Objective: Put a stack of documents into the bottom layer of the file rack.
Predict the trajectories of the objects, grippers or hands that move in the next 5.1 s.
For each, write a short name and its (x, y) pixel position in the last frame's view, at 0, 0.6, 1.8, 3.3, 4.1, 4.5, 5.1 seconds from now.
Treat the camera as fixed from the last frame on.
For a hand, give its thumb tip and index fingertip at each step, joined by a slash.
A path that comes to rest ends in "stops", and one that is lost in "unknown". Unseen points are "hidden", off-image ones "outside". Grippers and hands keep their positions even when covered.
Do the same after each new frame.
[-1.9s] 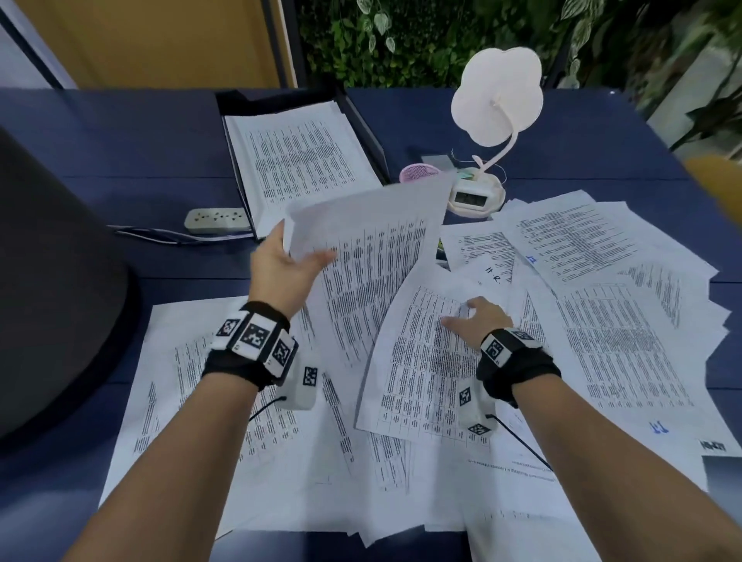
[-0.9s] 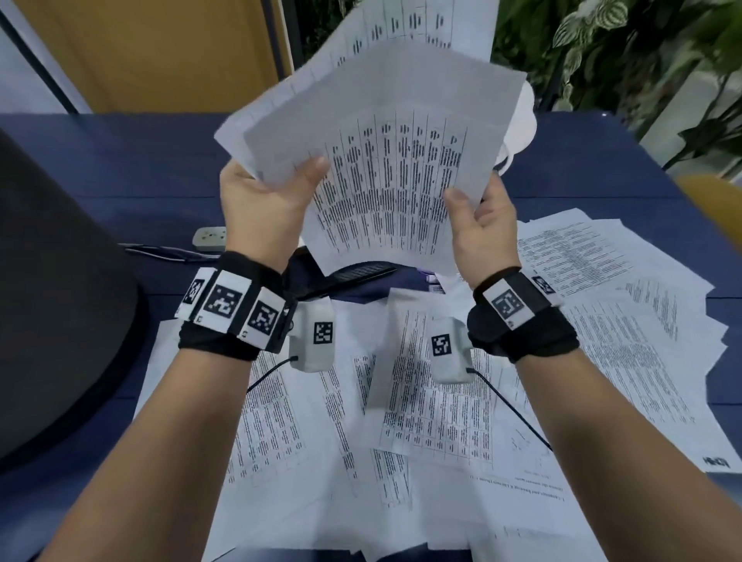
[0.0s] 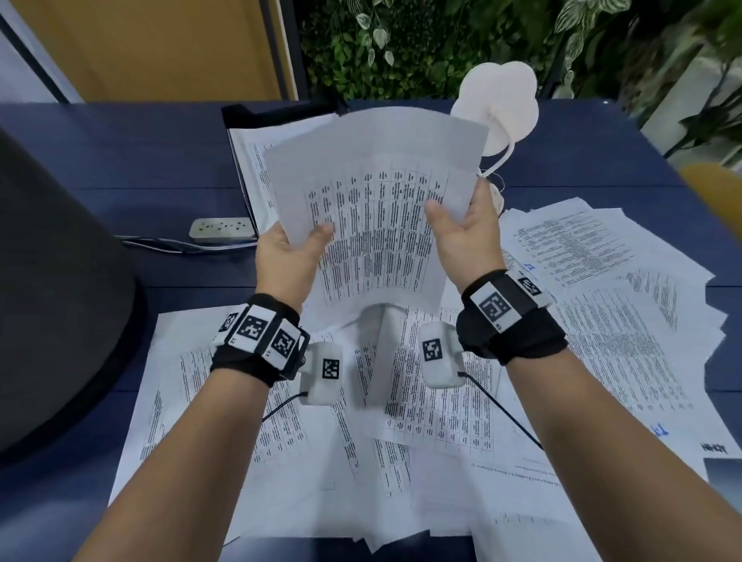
stack of printed table documents: (377, 214) (352, 285) (296, 354) (313, 365) (304, 366) (303, 361) (322, 357)
left hand: (331, 225)/(319, 212) (320, 311)/(308, 312) (256, 362)/(233, 362) (279, 363)/(257, 357) (259, 348)/(252, 340) (262, 347)/(263, 340) (297, 346)/(262, 337)
right hand: (431, 202)/(446, 178) (416, 288)/(415, 275) (406, 377)/(400, 364) (412, 346)/(429, 319) (393, 320)/(407, 290) (398, 309)/(401, 303) (447, 326)/(443, 313)

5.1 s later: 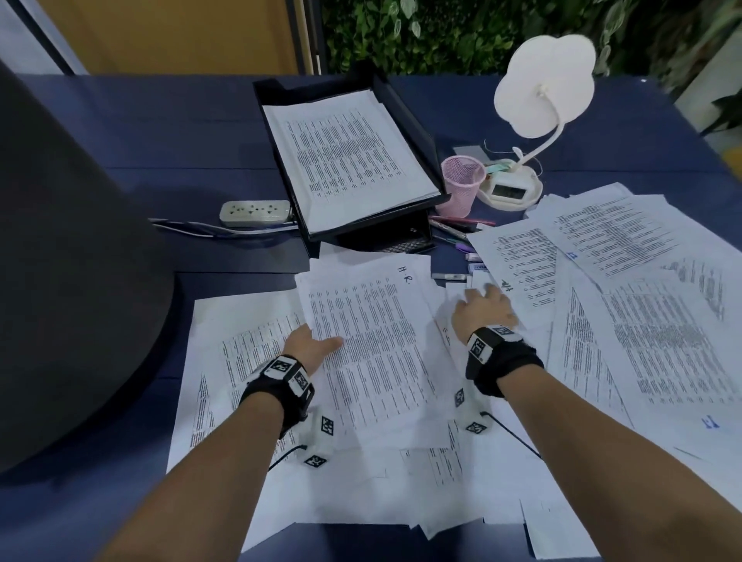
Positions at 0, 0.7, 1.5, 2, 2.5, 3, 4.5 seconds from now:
stack of printed table documents: (365, 345) (369, 350) (398, 343) (390, 337) (396, 214) (406, 229) (391, 322)
left hand: (342, 334)/(302, 324) (329, 317)/(305, 333) (349, 336)/(315, 330) (361, 331)/(334, 340) (357, 235)/(332, 221) (357, 208)/(331, 190) (348, 321)/(334, 317)
right hand: (491, 315)/(485, 301) (420, 336)/(414, 322) (474, 308)/(476, 284) (450, 314)/(455, 306) (467, 228)/(475, 196) (463, 233)/(478, 207) (461, 336)/(454, 327)

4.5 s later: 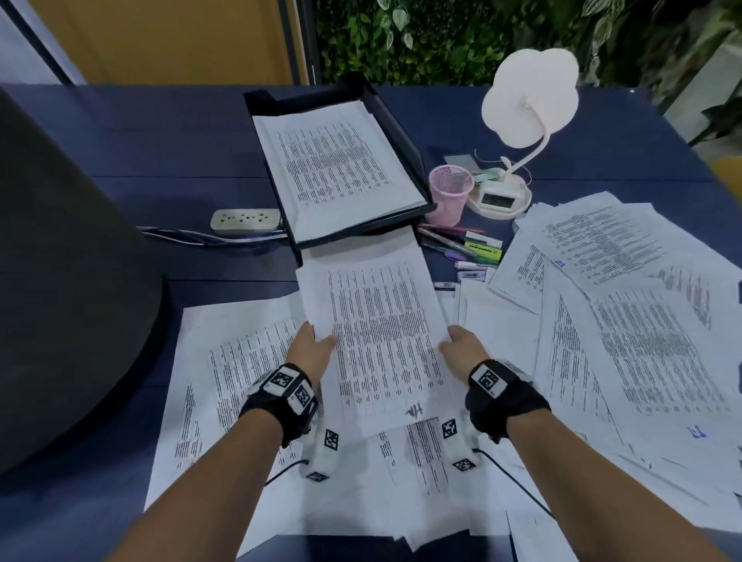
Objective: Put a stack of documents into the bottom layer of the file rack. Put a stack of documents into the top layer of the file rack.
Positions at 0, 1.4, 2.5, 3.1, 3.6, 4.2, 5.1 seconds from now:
stack of printed table documents: (377, 330) (343, 230) (352, 241) stops
stack of printed table documents: (249, 371) (249, 371) (251, 404) (219, 383) (149, 343) (210, 192) (332, 280)
left hand: (335, 330)/(322, 326) (303, 276)/(298, 267) (241, 369)/(171, 379) (227, 325)/(229, 315) (196, 274)/(194, 249) (176, 173)/(150, 145) (260, 249)/(243, 242)
right hand: (447, 344)/(441, 336) (398, 244)/(397, 248) (364, 362)/(364, 323) (362, 364)/(363, 324) (356, 328)/(357, 307) (355, 208)/(365, 204) (404, 263)/(413, 230)

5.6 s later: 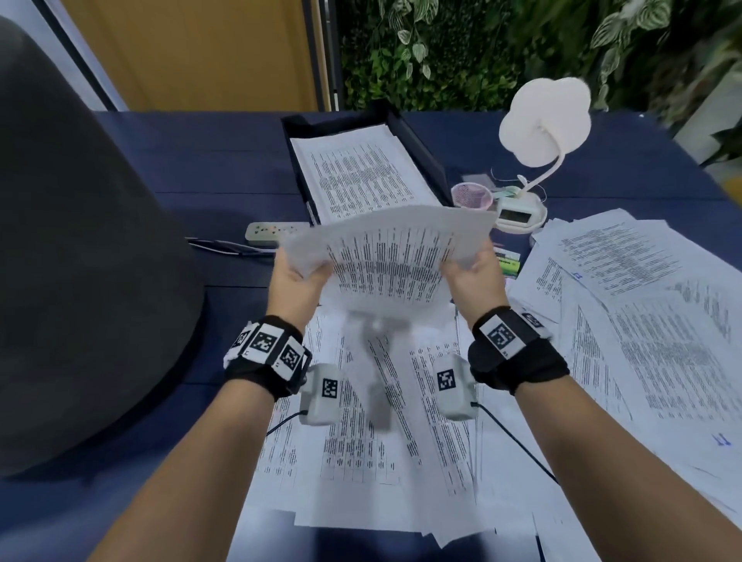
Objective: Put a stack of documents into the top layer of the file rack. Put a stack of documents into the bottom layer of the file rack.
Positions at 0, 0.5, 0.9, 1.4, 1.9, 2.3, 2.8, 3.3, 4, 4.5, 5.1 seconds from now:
stack of printed table documents: (388, 257) (395, 243) (369, 235) (371, 159) (366, 180) stops
left hand: (333, 265)/(317, 241) (344, 246)/(324, 226) (338, 230)/(328, 225) (338, 229)/(328, 202) (348, 219)/(331, 197) (364, 230)/(354, 229) (347, 257)/(349, 240) (355, 350)/(342, 330) (394, 380)/(368, 334) (387, 317)/(372, 356) (403, 378)/(368, 344)
right hand: (442, 266)/(452, 228) (444, 263)/(445, 229) (434, 288)/(433, 288) (445, 199)/(441, 200) (439, 191)/(434, 177) (438, 196)/(433, 190) (425, 232)/(423, 222) (454, 343)/(462, 323) (485, 342)/(486, 344) (482, 326)/(480, 327) (491, 348)/(503, 345)

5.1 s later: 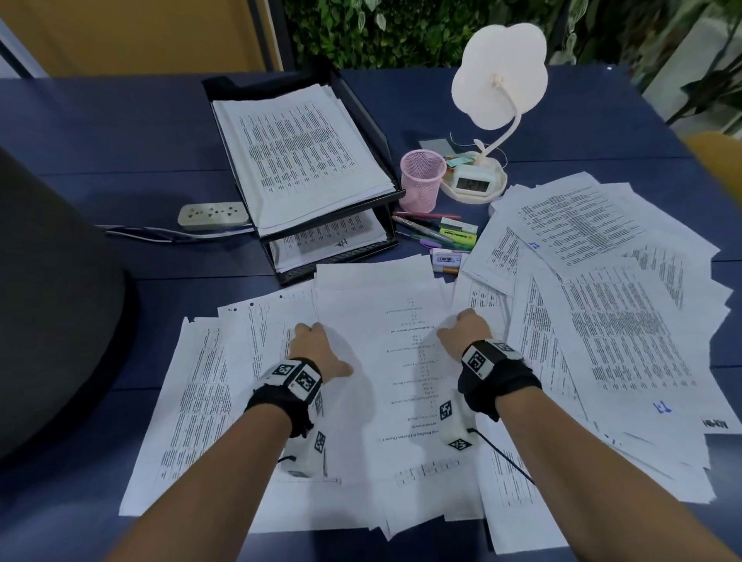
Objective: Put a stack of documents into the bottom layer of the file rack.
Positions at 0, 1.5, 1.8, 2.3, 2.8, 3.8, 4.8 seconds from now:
stack of sparsely printed documents: (388, 365) (377, 373) (379, 374) (370, 240) (363, 232) (337, 200) (357, 271)
left hand: (352, 368)/(316, 333) (337, 348)/(295, 324) (325, 336)/(312, 330) (310, 262)/(309, 255) (308, 251)/(288, 225) (273, 245)/(231, 228) (297, 248)/(292, 231)
right hand: (444, 330)/(458, 324) (420, 326)/(433, 314) (423, 327)/(426, 322) (435, 231)/(437, 216) (422, 253)/(427, 229) (440, 236)/(442, 240) (435, 219)/(427, 205)

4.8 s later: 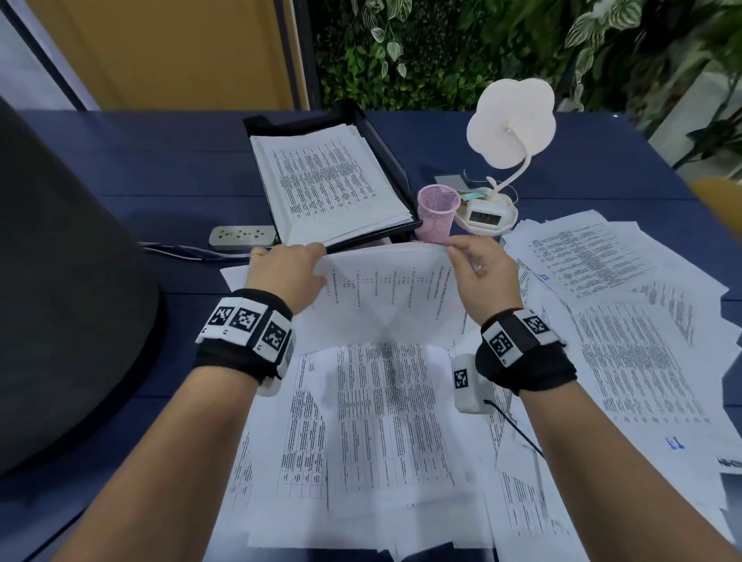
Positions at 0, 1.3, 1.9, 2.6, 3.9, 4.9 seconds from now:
stack of sparsely printed documents: (377, 292) (354, 294) (351, 301) (371, 320) (359, 215) (387, 263)
left hand: (323, 268)/(319, 253) (327, 363)/(331, 334) (285, 305)/(256, 296) (299, 329)/(291, 320) (297, 268)/(298, 255) (329, 256)/(308, 240)
right hand: (452, 247)/(444, 235) (434, 320)/(428, 305) (433, 305)/(436, 293) (450, 319)/(442, 302) (448, 286)/(447, 270) (435, 276)/(446, 247)

